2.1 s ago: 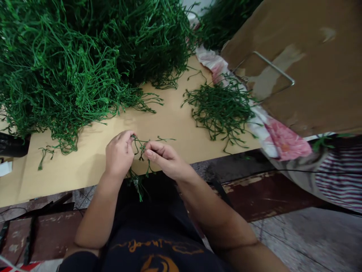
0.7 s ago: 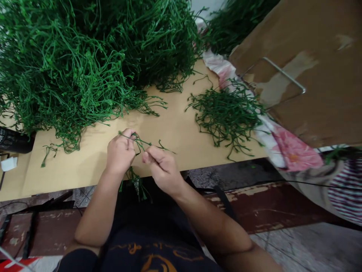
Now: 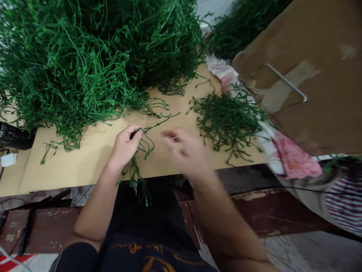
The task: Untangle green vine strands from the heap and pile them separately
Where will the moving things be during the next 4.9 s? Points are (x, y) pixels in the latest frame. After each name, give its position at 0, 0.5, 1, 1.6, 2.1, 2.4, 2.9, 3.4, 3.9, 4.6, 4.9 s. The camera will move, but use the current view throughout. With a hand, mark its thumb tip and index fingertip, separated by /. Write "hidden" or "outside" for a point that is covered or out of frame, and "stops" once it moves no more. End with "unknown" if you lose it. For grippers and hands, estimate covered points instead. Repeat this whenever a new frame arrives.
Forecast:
tangled green vine sprig: (139, 151) (137, 151) (133, 157) (128, 157) (132, 154) (142, 153) (146, 153) (152, 154) (150, 155) (151, 151) (148, 151)
left hand: (142, 132)/(144, 133) (134, 135)/(139, 137) (134, 130)/(132, 138) (128, 125)/(126, 132) (138, 127)/(136, 133) (151, 131)/(146, 139) (154, 132)/(149, 140) (161, 132)/(156, 137) (155, 124)/(151, 129) (154, 120)/(152, 125) (156, 123)/(153, 127)
right hand: (171, 136)/(170, 136) (156, 128)/(154, 139) (150, 139)/(153, 151) (146, 154)/(141, 163) (238, 107)/(239, 102) (157, 140)/(156, 141) (155, 150)/(161, 162) (173, 144)/(168, 149) (163, 154)/(159, 166) (216, 119)/(223, 104) (149, 143)/(150, 147)

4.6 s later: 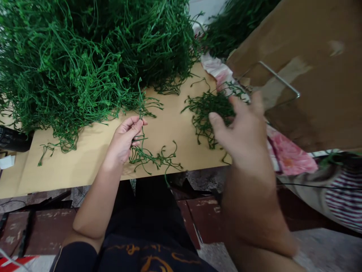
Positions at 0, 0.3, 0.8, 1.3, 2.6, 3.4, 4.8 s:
tangled green vine sprig: (144, 151) (141, 151) (132, 151) (137, 158) (147, 144) (128, 157) (125, 155)
left hand: (145, 121)/(144, 126) (147, 123)/(146, 127) (134, 121)/(133, 128) (135, 117)/(132, 126) (130, 135)/(124, 132) (134, 143)/(133, 143) (128, 144)/(129, 150)
right hand: (208, 118)/(213, 103) (142, 143)/(143, 147) (137, 166)/(133, 177) (212, 111)/(226, 89) (145, 130)/(148, 133) (135, 142)/(132, 140) (217, 83)/(239, 70)

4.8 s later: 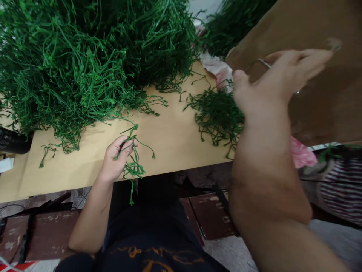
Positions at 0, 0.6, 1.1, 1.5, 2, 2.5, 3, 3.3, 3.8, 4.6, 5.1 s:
tangled green vine sprig: (132, 153) (133, 151) (131, 147) (133, 152) (133, 151) (131, 149) (129, 150) (127, 153) (122, 142) (125, 153) (128, 150)
single green vine strand: (146, 146) (143, 139) hidden hidden hidden hidden hidden hidden hidden hidden hidden
single green vine strand: hidden hidden hidden hidden hidden hidden hidden (133, 146) (121, 195) hidden hidden
left hand: (136, 141)/(136, 147) (134, 137)/(134, 144) (126, 135)/(129, 141) (134, 138)/(137, 138) (132, 138)/(132, 145) (130, 135)/(128, 144) (128, 135)/(130, 141) (133, 137)/(130, 142) (121, 130)/(121, 135) (126, 132)/(127, 135) (124, 134)/(125, 137)
right hand: (225, 78)/(246, 64) (142, 139)/(145, 148) unknown

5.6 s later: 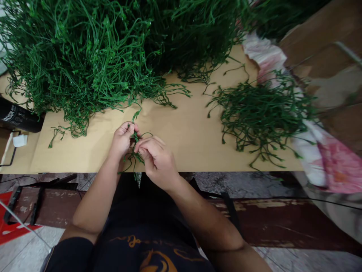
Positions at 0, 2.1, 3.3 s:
left hand: (135, 124)/(135, 130) (140, 121)/(140, 129) (137, 118)/(142, 126)
right hand: (143, 148)/(138, 155) (250, 94)/(253, 83) unknown

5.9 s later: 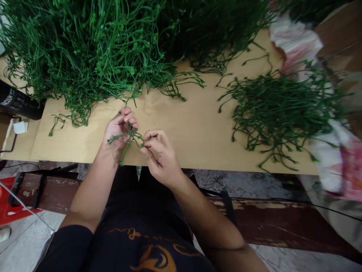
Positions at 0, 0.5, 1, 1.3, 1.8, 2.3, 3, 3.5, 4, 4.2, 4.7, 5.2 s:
tangled green vine sprig: (128, 135) (119, 130) (122, 133) (120, 135) (119, 135) (121, 136) (121, 135) (119, 139) (120, 138) (120, 138) (121, 136) (124, 132)
single green vine strand: hidden hidden hidden hidden hidden hidden (133, 136) (123, 154) hidden hidden hidden hidden
left hand: (127, 111)/(126, 116) (118, 109)/(116, 114) (121, 110)/(119, 114) (122, 111)/(119, 115) (122, 112)/(120, 116) (122, 112)/(118, 115) (122, 109)/(119, 114) stops
right hand: (142, 149)/(142, 155) (127, 196)/(127, 207) unknown

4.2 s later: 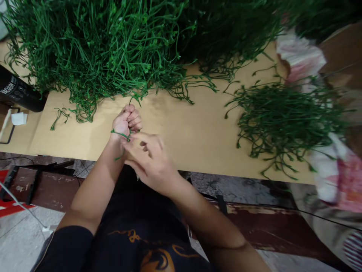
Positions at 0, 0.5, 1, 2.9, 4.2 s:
tangled green vine sprig: (126, 136) (129, 134) (132, 131) (144, 113) (103, 144)
left hand: (131, 108)/(129, 113) (131, 108)/(129, 113) (132, 107)/(131, 112) (144, 108)/(143, 118) (89, 170)/(92, 176)
right hand: (136, 159)/(126, 152) (139, 158)/(122, 151) (136, 152)/(126, 152) (316, 83)/outside (111, 125)/(110, 113)

